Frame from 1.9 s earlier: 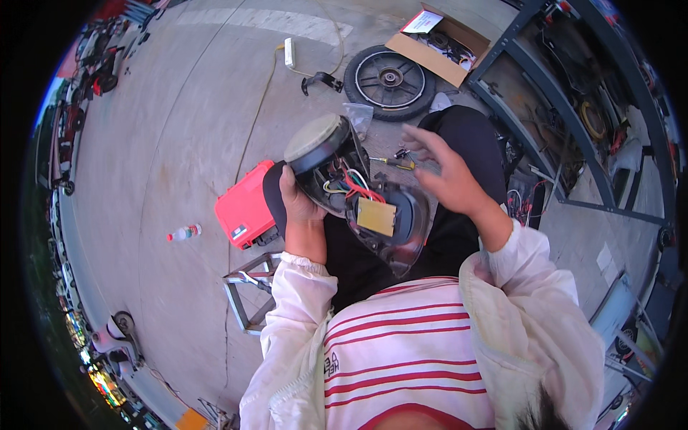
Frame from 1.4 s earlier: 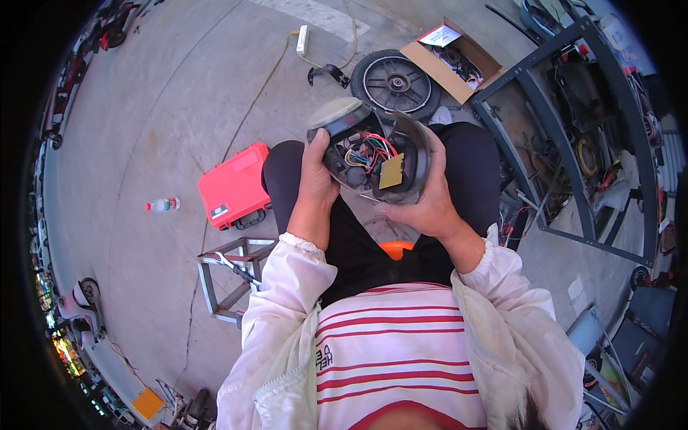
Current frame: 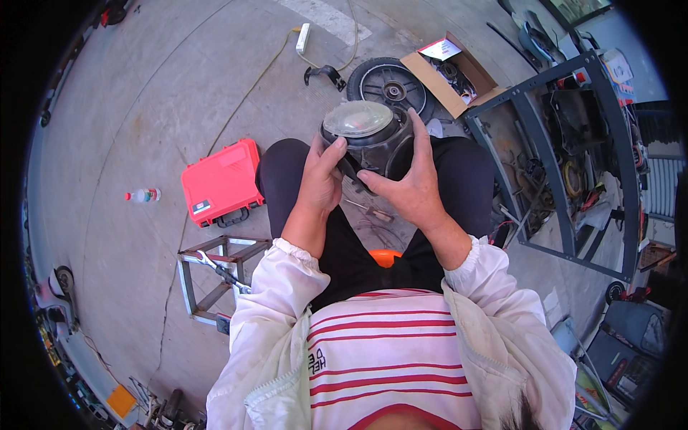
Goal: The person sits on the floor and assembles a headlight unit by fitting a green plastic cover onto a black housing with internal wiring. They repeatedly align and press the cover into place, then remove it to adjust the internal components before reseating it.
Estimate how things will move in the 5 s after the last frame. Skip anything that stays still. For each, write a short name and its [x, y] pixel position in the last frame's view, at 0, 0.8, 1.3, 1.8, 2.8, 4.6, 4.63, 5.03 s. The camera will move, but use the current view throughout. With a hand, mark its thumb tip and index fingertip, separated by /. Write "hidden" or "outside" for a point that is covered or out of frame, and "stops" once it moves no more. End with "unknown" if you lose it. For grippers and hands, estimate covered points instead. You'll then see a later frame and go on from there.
left hand: [341, 138]/[345, 118] [325, 130]/[349, 119] [329, 132]/[344, 117] [331, 132]/[345, 120] [325, 134]/[346, 124] [332, 133]/[360, 136] stops
right hand: [363, 176]/[416, 113] [362, 174]/[410, 113] [369, 170]/[405, 119] [372, 168]/[401, 121] [368, 168]/[403, 118] [373, 167]/[399, 135] [374, 167]/[401, 134] [368, 170]/[407, 124]

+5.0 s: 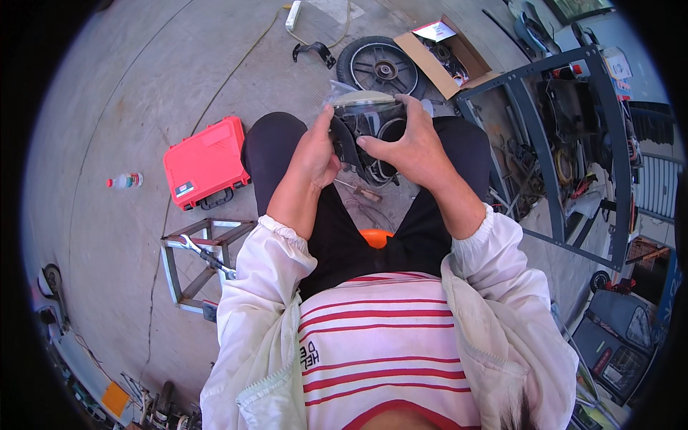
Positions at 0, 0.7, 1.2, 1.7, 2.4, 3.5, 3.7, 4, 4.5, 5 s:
black headlight housing with wiring: [368, 140] [368, 137] [369, 134] [368, 134] [368, 130] [351, 158] [351, 155] [357, 151] [377, 148] [386, 158]
pale green translucent cover with black rim: [363, 100] [360, 99] [358, 96] [358, 96] [355, 97] [346, 116] [343, 112] [347, 110] [363, 111] [376, 130]
left hand: [327, 105]/[351, 110] [326, 105]/[353, 107] [321, 103]/[347, 99] [319, 103]/[344, 96] [325, 103]/[352, 100] [317, 131]/[337, 133] [310, 133]/[332, 132] [315, 136]/[334, 129] [331, 144]/[346, 124] [367, 163]/[356, 130]
right hand: [363, 144]/[403, 99] [364, 149]/[410, 97] [366, 153]/[412, 99] [363, 155]/[407, 95] [362, 154]/[401, 98] [370, 184]/[382, 132] [363, 193]/[385, 132] [367, 189]/[393, 133] [375, 181]/[421, 123] [373, 184]/[412, 119]

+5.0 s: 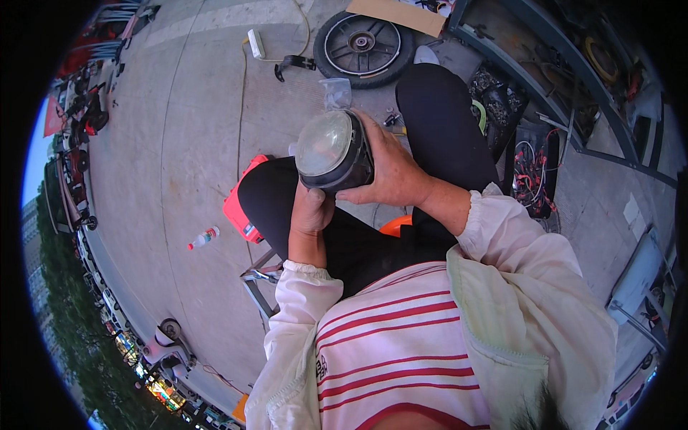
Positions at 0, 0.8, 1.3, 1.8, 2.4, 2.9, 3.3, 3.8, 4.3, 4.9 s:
black headlight housing with wiring: [349, 163] [344, 162] [340, 184] [343, 179] [343, 179] [332, 174] [347, 175] [353, 176] [357, 172] [351, 186]
pale green translucent cover with black rim: [325, 144] [330, 136] [342, 156] [364, 162] [364, 161] [307, 145] [330, 139] [335, 142] [339, 138] [330, 156]
left hand: [314, 192]/[323, 143] [350, 179]/[308, 145] [363, 192]/[301, 158] [375, 195]/[305, 171] [376, 194]/[308, 173] [304, 181]/[311, 153] [320, 168]/[327, 152] [336, 161]/[329, 152] [340, 157]/[336, 155] [335, 179]/[315, 148]
right hand: [345, 197]/[356, 109] [343, 188]/[367, 111] [360, 140]/[349, 132] [378, 119]/[346, 137] [377, 115]/[344, 137] [350, 171]/[349, 129] [350, 163]/[347, 143] [356, 141]/[349, 157] [362, 134]/[351, 152] [351, 174]/[355, 141]

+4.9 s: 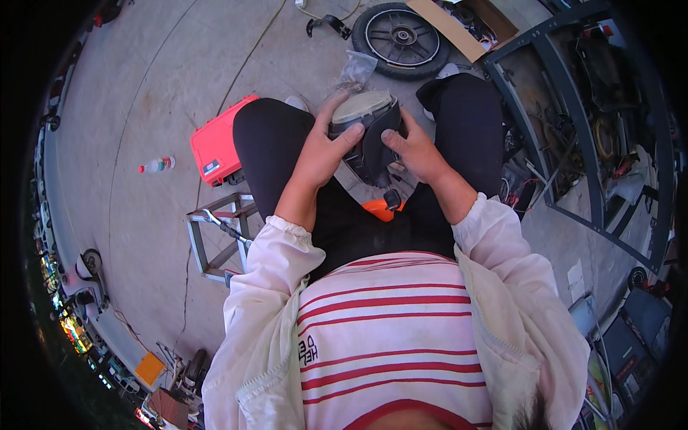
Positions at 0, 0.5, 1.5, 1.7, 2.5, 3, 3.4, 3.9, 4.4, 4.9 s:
black headlight housing with wiring: [369, 145] [376, 146] [374, 146] [374, 146] [361, 143] [378, 187] [409, 188] [391, 175] [394, 165] [401, 170]
pale green translucent cover with black rim: [361, 109] [362, 114] [365, 111] [362, 111] [322, 93] [383, 144] [422, 164] [438, 167] [462, 166] [451, 156]
left hand: [366, 129]/[347, 96] [367, 140]/[348, 96] [373, 154]/[341, 96] [368, 149]/[338, 97] [289, 117]/[315, 97] [386, 200]/[349, 121] [415, 209]/[400, 118] [408, 222]/[383, 125] [409, 219]/[357, 114] [411, 213]/[381, 117]
right hand: [381, 131]/[382, 109] [380, 156]/[392, 100] [393, 148]/[395, 99] [391, 145]/[396, 97] [403, 142]/[393, 101] [439, 175]/[393, 130] [435, 220]/[421, 98] [447, 214]/[430, 114] [494, 222]/[444, 115] [476, 140]/[432, 119]

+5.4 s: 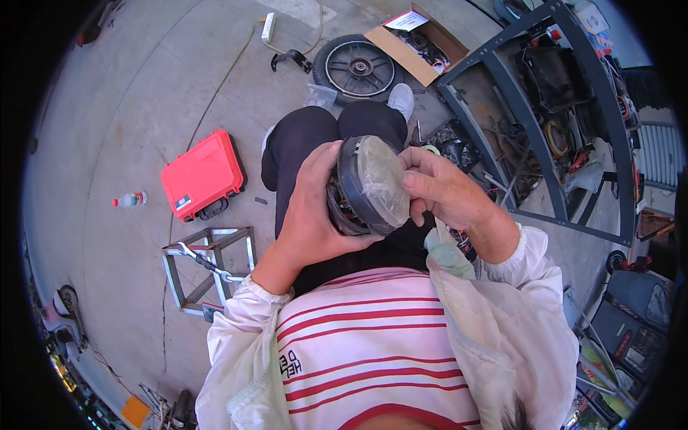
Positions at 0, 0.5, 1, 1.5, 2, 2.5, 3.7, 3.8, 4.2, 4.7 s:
black headlight housing with wiring: [349, 196] [347, 195] [316, 191] [333, 198] [337, 200] [340, 200] [351, 197] [351, 197] [355, 179] [358, 178]
pale green translucent cover with black rim: [378, 182] [381, 169] [358, 181] [359, 181] [363, 182] [365, 182] [367, 187] [368, 190] [372, 221] [365, 232]
left hand: [374, 234]/[340, 147] [372, 241]/[323, 144] [341, 241]/[305, 141] [356, 248]/[314, 141] [358, 245]/[319, 142] [358, 241]/[325, 144] [360, 243]/[332, 150] [360, 247]/[332, 150] [364, 263]/[330, 173] [360, 256]/[320, 185]
right hand: [404, 174]/[387, 169] [434, 156]/[401, 167] [409, 180]/[381, 181] [410, 180]/[380, 180] [413, 180]/[386, 181] [404, 172]/[382, 180] [402, 187]/[377, 190] [401, 192]/[375, 190] [397, 226]/[377, 184] [383, 233]/[363, 206]

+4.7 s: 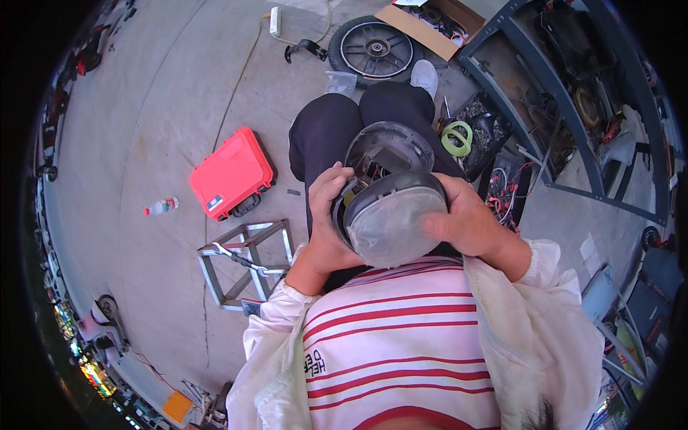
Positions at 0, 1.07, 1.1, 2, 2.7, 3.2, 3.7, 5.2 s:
black headlight housing with wiring: [385, 164] [385, 162] [385, 163] [388, 171] [393, 183] [398, 182] [389, 169] [369, 170]
pale green translucent cover with black rim: [396, 223] [397, 221] [396, 221] [399, 191] [395, 177] [375, 170] [359, 159] [336, 127]
right hand: [413, 224]/[392, 195] [415, 225]/[396, 192] [415, 225]/[396, 192] [424, 154]/[392, 166] [427, 141]/[402, 167] [451, 113]/[403, 147] [411, 192]/[415, 126] [382, 147]/[368, 122]

